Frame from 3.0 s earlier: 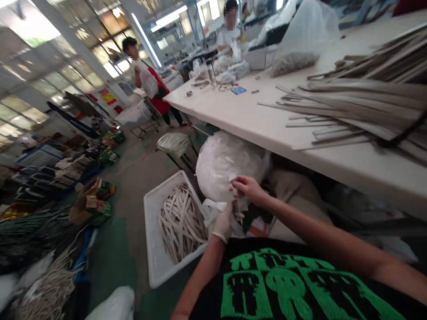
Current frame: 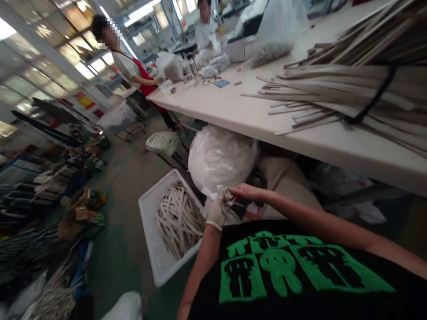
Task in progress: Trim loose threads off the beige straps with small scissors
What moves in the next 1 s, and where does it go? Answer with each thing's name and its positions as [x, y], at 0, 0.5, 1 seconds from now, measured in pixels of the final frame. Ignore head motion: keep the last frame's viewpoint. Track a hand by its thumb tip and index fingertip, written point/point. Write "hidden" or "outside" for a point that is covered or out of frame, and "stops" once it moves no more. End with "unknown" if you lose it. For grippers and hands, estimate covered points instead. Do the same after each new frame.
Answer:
small bunch of beige straps: [229, 199] [241, 209] [232, 210]
left hand: [224, 190]/[227, 192] [237, 197]/[240, 199] [230, 196]/[233, 197]
right hand: [226, 190]/[232, 200] [228, 187]/[230, 190] [229, 170]/[229, 174]

